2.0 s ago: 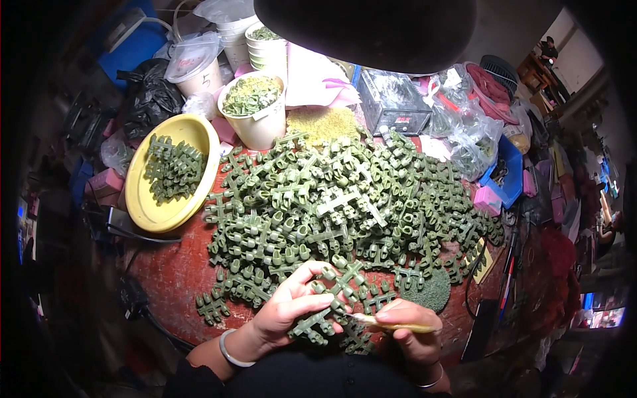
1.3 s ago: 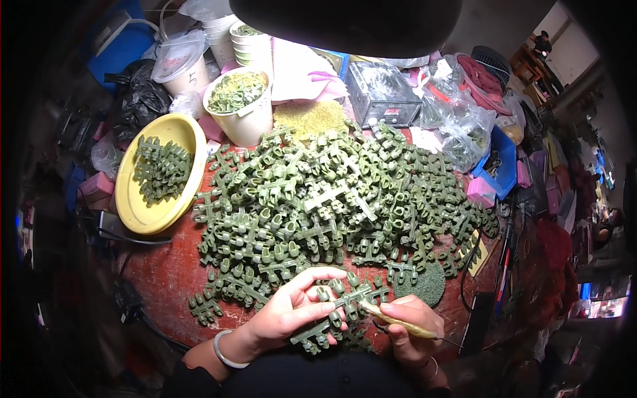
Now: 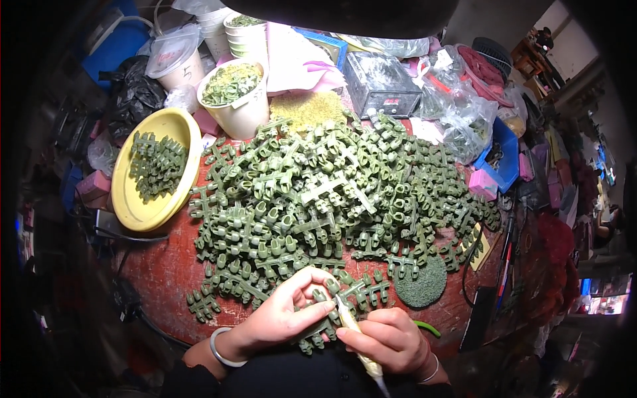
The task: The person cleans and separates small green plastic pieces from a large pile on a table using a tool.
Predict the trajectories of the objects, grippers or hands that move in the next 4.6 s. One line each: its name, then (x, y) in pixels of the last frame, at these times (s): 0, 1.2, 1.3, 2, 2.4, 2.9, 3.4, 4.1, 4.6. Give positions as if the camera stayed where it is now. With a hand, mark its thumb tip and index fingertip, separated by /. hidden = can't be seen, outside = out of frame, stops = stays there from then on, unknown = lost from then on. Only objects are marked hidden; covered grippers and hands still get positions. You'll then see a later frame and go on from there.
yellow-handled craft knife: (357, 336) (401, 322) (399, 328) (391, 330) (401, 327) (409, 331) (403, 331) (399, 322) (422, 302)
left hand: (334, 306)/(339, 287) (329, 310)/(336, 287) (330, 311)/(338, 288) (329, 308)/(336, 286) (327, 312)/(338, 290) (327, 314)/(340, 292) (327, 313)/(338, 290) (327, 310)/(337, 289) (319, 298)/(328, 284)
right hand: (353, 344)/(343, 332) (389, 319)/(388, 305) (383, 321)/(386, 307) (378, 326)/(383, 313) (385, 325)/(390, 308) (403, 329)/(394, 316) (393, 332)/(388, 315) (384, 331)/(384, 307) (406, 301)/(407, 288)

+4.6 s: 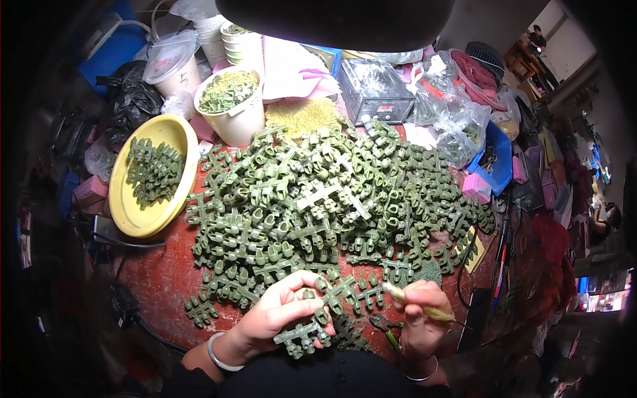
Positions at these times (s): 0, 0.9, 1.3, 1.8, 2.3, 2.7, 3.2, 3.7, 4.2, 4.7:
yellow-handled craft knife: (419, 304) (406, 302) (388, 317) (408, 296) (403, 296) (413, 302) (393, 300) (419, 306) (408, 306) (402, 317)
green plastic sprig: (318, 313) (159, 171) stops
green plastic sprig: (366, 294) (366, 294) (366, 294) (366, 294) (366, 294) (366, 294) (361, 290) (341, 292) stops
left hand: (317, 302)/(325, 288) (128, 193)/(140, 177) (346, 328)/(341, 332) (329, 298)/(332, 307) (337, 302)/(340, 296) (326, 294)/(320, 303) (338, 302)/(350, 297) (337, 298)/(350, 285) (336, 302)/(353, 280) (331, 300)/(348, 277)
right hand: (403, 304)/(404, 291) (393, 300)/(392, 288) (376, 322)/(368, 310) (401, 298)/(393, 288) (398, 298)/(390, 287) (389, 299)/(391, 282) (376, 299)/(381, 289) (408, 313)/(403, 288) (383, 301)/(388, 285) (376, 314)/(380, 297)

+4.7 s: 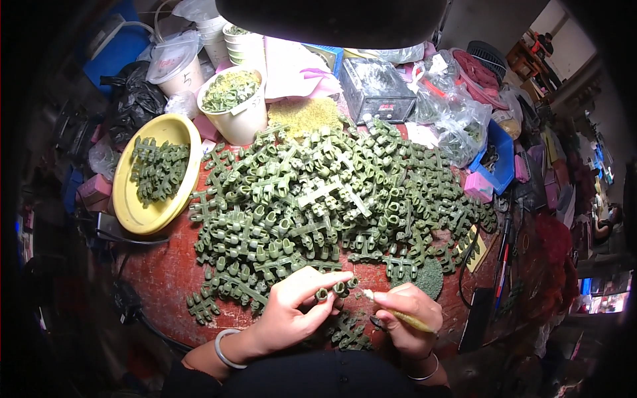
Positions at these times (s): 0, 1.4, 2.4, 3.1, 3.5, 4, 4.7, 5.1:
yellow-handled craft knife: (401, 314) (398, 319) (413, 301) (410, 309) (412, 311) (520, 249) (535, 260) (481, 305)
green plastic sprig: (336, 291) (332, 295) (343, 304) (347, 306) (345, 305) (333, 288) (320, 291) (317, 300)
black corded soldering iron: (504, 231) (504, 231) (504, 231) (504, 231) (504, 231) (512, 229) (533, 238) (463, 285)
left hand: (331, 297)/(348, 274) (324, 305)/(345, 273) (338, 305)/(356, 284) (337, 308)/(353, 291) (333, 305)/(352, 288) (332, 295)/(339, 276) (326, 291)/(324, 280) (327, 304)/(320, 292)
right hand: (375, 312)/(379, 294) (366, 316)/(368, 299) (390, 304)/(390, 288) (382, 316)/(384, 301) (389, 311)/(389, 297) (516, 237)/(520, 235) (531, 247)/(539, 247) (464, 296)/(475, 290)

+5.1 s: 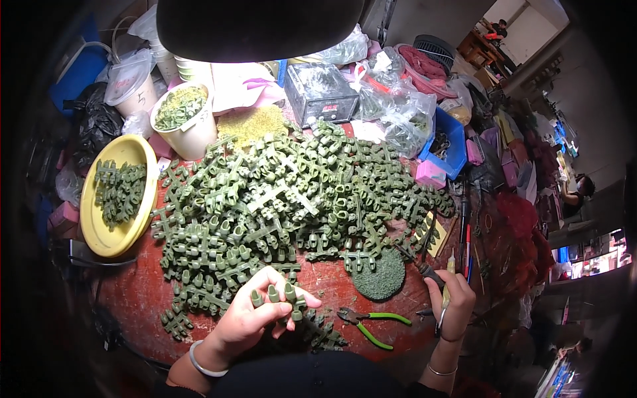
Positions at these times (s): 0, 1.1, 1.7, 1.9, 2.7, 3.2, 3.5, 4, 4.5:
yellow-handled craft knife: (448, 287) (470, 221) (486, 261) (494, 287) (442, 294) (389, 300) (381, 302) stops
green plastic sprig: (279, 301) (277, 297) (292, 297) (305, 303) (284, 295) stops
black corded soldering iron: (425, 270) (473, 202) (558, 181) (470, 272) (424, 280) (354, 295) (346, 296) stops
left hand: (288, 304)/(280, 293) (289, 301)/(280, 290) (270, 295)/(282, 284) (276, 293)/(293, 288) (292, 302)/(287, 285) (293, 296)/(299, 259) (287, 297)/(300, 264) stops
right hand: (429, 281)/(438, 273) (467, 208)/(472, 207) (542, 199)/(535, 196) (465, 278)/(479, 262) (427, 291)/(436, 283) (361, 304)/(375, 289) (352, 305)/(365, 290) stops

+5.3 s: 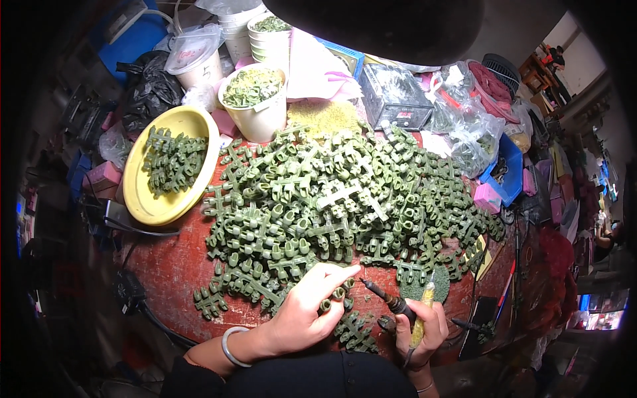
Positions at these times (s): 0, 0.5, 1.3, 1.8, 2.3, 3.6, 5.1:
yellow-handled craft knife: (422, 315) (422, 315) (483, 312) (520, 253) (471, 300) (412, 311) (430, 272)
green plastic sprig: (336, 295) (336, 295) (328, 292) (329, 292) (335, 291) (337, 293) (315, 291)
black corded soldering iron: (395, 303) (394, 304) (477, 286) (521, 236) stops
left hand: (336, 298)/(359, 268) (337, 299)/(358, 268) (337, 299)/(356, 275) (338, 301)/(354, 281) (345, 301)/(364, 276) (345, 298)/(365, 278) (340, 304)/(350, 290)
right hand: (395, 314)/(411, 303) (394, 315)/(410, 304) (467, 299)/(483, 292) (515, 245)/(520, 239) (470, 286)/(460, 269) (389, 311)/(390, 296) (408, 279)/(421, 264)

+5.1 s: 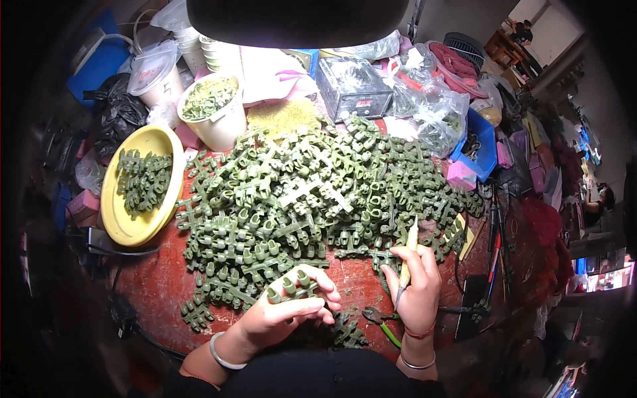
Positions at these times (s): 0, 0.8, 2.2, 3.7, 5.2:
yellow-handled craft knife: (409, 258) (421, 271) (401, 303) (397, 314) (380, 299)
green plastic sprig: (293, 291) (274, 282) (148, 180) stops
green plastic sprig: (385, 259) (384, 273) (335, 298) (326, 292) (329, 309)
left hand: (318, 301)/(326, 286) (285, 289)/(300, 268) (338, 304)/(345, 278) (315, 300)/(339, 278) (325, 310)/(341, 292)
right hand: (388, 267)/(398, 251) (397, 277)/(404, 269) (372, 303)/(377, 285) (371, 312)/(376, 298) (362, 301)/(362, 285)

